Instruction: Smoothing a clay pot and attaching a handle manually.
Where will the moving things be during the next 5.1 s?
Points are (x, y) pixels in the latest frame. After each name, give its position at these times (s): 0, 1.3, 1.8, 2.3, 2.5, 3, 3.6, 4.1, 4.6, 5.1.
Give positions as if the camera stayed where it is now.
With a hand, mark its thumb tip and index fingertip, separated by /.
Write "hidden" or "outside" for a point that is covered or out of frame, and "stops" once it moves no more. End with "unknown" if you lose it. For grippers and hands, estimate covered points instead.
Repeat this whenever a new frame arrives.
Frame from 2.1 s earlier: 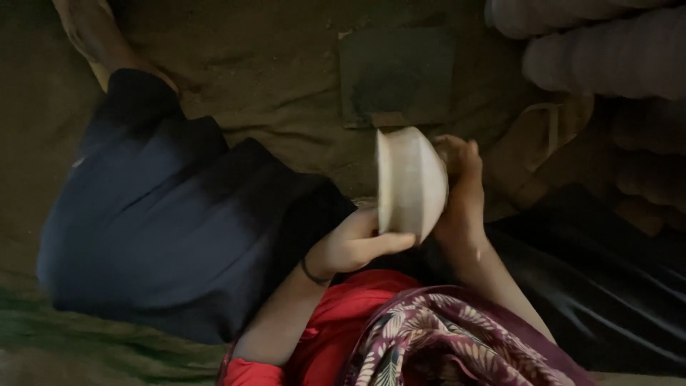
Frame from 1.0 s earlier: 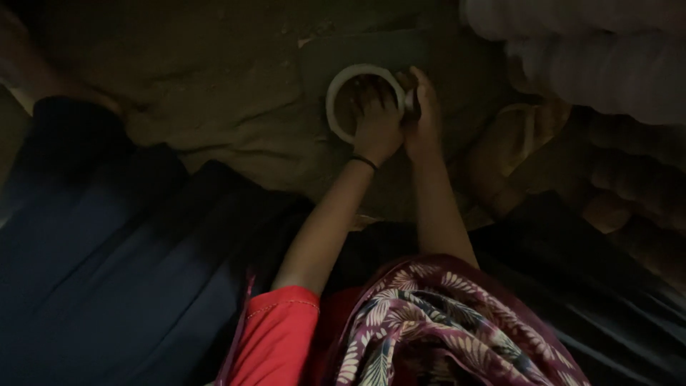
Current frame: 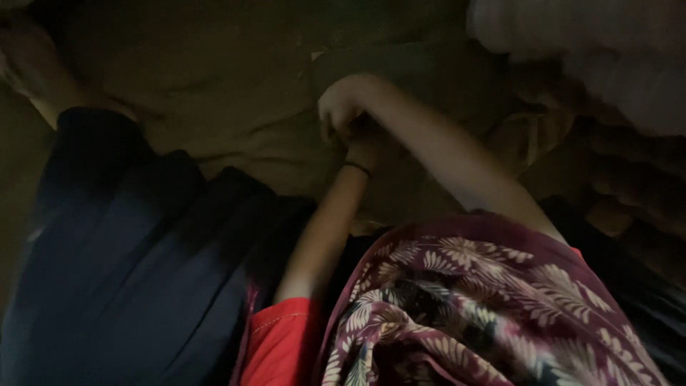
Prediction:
small clay pot: (362, 120) (375, 108) (371, 117) (382, 110) (382, 107) (376, 111) (372, 131) (386, 114) (389, 113) (387, 121)
ring-shaped scraping tool: hidden hidden hidden (424, 111) hidden hidden hidden (435, 147) hidden hidden
left hand: (407, 136)/(401, 113) (405, 126)/(393, 95) (411, 140)/(408, 124) (405, 143)/(402, 104) (393, 134)/(398, 105) (402, 131)/(394, 99) (416, 143)/(411, 119) (396, 145)/(408, 110) (403, 141)/(403, 122) (417, 135)/(413, 117)
right hand: (354, 138)/(328, 140) (427, 108)/(419, 84) (338, 114)/(326, 103) (411, 116)/(401, 99) (437, 115)/(434, 101) (422, 91)/(411, 74) (358, 157)/(349, 149) (417, 143)/(420, 121) (389, 77)/(378, 77) (351, 127)/(345, 123)

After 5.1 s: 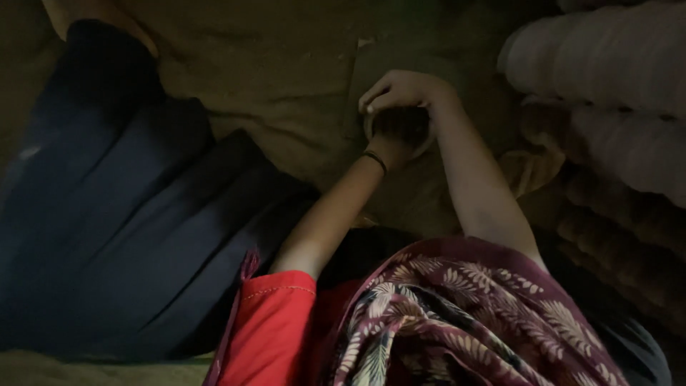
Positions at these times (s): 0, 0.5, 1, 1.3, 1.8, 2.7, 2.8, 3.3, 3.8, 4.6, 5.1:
small clay pot: (399, 120) (396, 122) (387, 98) (391, 117) (386, 120) (388, 90) (386, 93) (464, 190) (516, 292) (440, 143) (452, 206)
ring-shaped scraping tool: hidden hidden hidden (422, 75) (430, 104) (436, 151) (440, 151) (556, 146) (634, 285) (577, 224) (548, 193)
left hand: (421, 143)/(420, 126) (426, 139)/(421, 119) (412, 134)/(409, 96) (372, 93)/(358, 72) (361, 99)/(367, 86) (404, 47)/(401, 72) (406, 50)/(399, 77) (436, 128)/(432, 157) (506, 235)/(455, 252) (366, 120)/(408, 128) (436, 181)/(421, 208)
right hand: (368, 113)/(361, 108) (380, 119)/(365, 102) (442, 138)/(442, 126) (406, 73)/(413, 48) (411, 110)/(417, 82) (459, 145)/(438, 140) (466, 144)/(445, 136) (603, 160)/(568, 113) (580, 314)/(595, 263) (491, 163)/(474, 134) (522, 187)/(583, 152)

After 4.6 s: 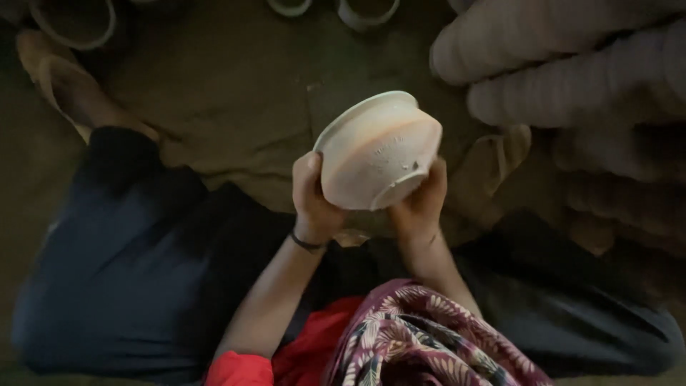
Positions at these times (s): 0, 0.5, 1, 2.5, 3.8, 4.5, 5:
small clay pot: (378, 150) (382, 200) (386, 199) (381, 183) (386, 180) (382, 186) (396, 189)
ring-shaped scraping tool: (472, 184) (448, 165) (390, 221) (402, 235) (393, 215) (399, 232) (396, 221)
left hand: (302, 149)/(340, 146) (366, 183)/(367, 209) (364, 183)/(383, 203) (362, 157)/(367, 175) (373, 152)/(359, 190) (351, 148)/(370, 168) (369, 160)/(378, 190)
right hand: (432, 154)/(414, 134) (429, 166)/(457, 124) (352, 214)/(395, 175) (378, 231)/(406, 201) (374, 204)/(397, 178) (379, 223)/(399, 198) (375, 212)/(398, 191)

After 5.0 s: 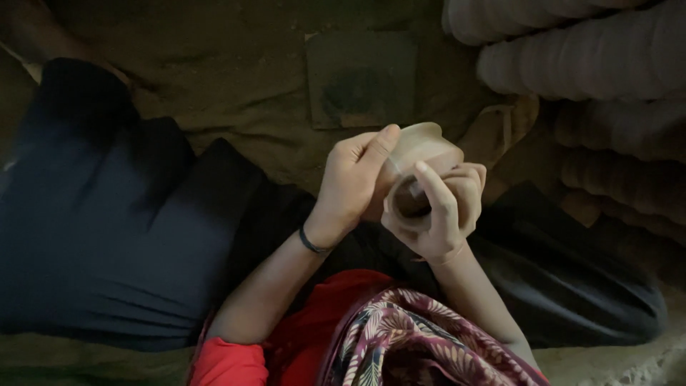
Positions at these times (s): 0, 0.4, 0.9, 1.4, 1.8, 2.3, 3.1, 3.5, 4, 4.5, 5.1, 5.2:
small clay pot: (415, 164) (405, 160) (449, 180) (424, 181) (424, 180) (402, 149) (419, 163) (413, 162) (401, 149) (411, 162) (406, 145) (404, 162)
ring-shaped scraping tool: (415, 202) (421, 214) (521, 146) (451, 219) (451, 219) (470, 249) (454, 213) (442, 208) (439, 216) (441, 209) (449, 242) (434, 232)
left hand: (388, 129)/(394, 164) (372, 116)/(391, 142) (439, 196)/(408, 206) (409, 185)/(388, 211) (412, 191)/(391, 214) (362, 151)/(348, 186) (412, 188)/(394, 202) (407, 186)/(389, 207) (375, 146)/(352, 179) (364, 142)/(371, 178) (332, 109)/(350, 152) (338, 111)/(359, 154)
right hand: (390, 189)/(422, 169) (394, 203)/(422, 186) (522, 147)/(510, 122) (412, 208)/(473, 168) (416, 206)/(468, 174) (439, 237)/(483, 205) (404, 203)/(481, 165) (395, 200)/(464, 162) (418, 207)/(453, 171) (405, 195)/(459, 158) (411, 241)/(468, 206) (406, 217)/(453, 194)

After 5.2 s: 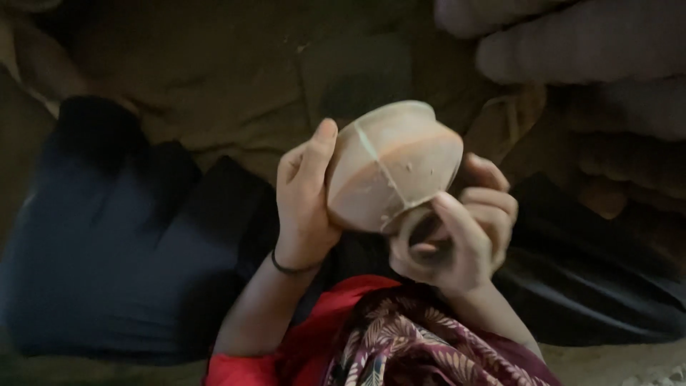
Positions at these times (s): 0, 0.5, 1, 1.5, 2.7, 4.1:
small clay pot: (392, 167) (400, 176) (398, 176) (395, 171) (373, 191) (387, 226)
ring-shaped scraping tool: (426, 238) (426, 203) (417, 200) (460, 140) (407, 124) (439, 212)
left hand: (319, 123)/(346, 163) (353, 157)/(367, 194) (357, 164)/(370, 197) (365, 161)/(398, 167) (352, 208)/(364, 185) (379, 280)/(396, 249)
right hand: (397, 223)/(442, 198) (384, 194)/(428, 153) (383, 196)/(414, 155) (441, 141)/(457, 114) (393, 131)/(390, 106) (429, 217)/(433, 173)

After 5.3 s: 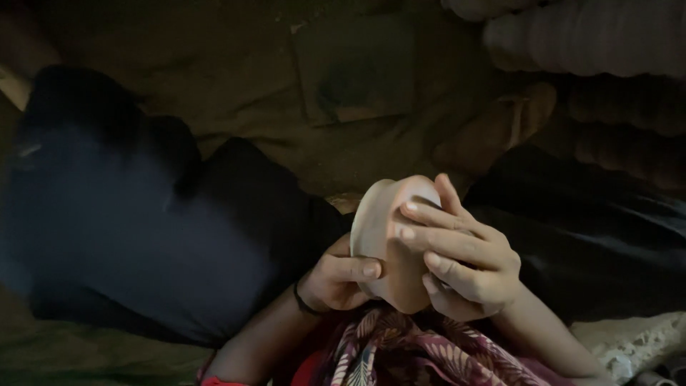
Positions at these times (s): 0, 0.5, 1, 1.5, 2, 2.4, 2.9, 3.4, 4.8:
small clay pot: (394, 242) (390, 222) (380, 207) (419, 251) (405, 218) (399, 221) (411, 248) (373, 192) (389, 195)
ring-shaped scraping tool: (442, 281) (427, 282) (417, 250) (401, 178) (491, 232) (423, 301) (398, 177) (474, 156) (404, 279)
left hand: (373, 262)/(410, 228) (342, 217)/(395, 201) (372, 245)/(405, 214) (405, 323)/(429, 297) (344, 225)/(380, 204) (342, 213)/(393, 199) (369, 306)/(384, 292) (303, 173)/(339, 162) (382, 225)/(368, 237)
right hand: (427, 263)/(420, 253) (405, 277)/(421, 259) (405, 235)/(421, 210) (419, 170)/(404, 173) (473, 226)/(491, 170) (402, 288)/(427, 269) (415, 166)/(381, 173) (470, 164)/(460, 132) (404, 288)/(406, 240)

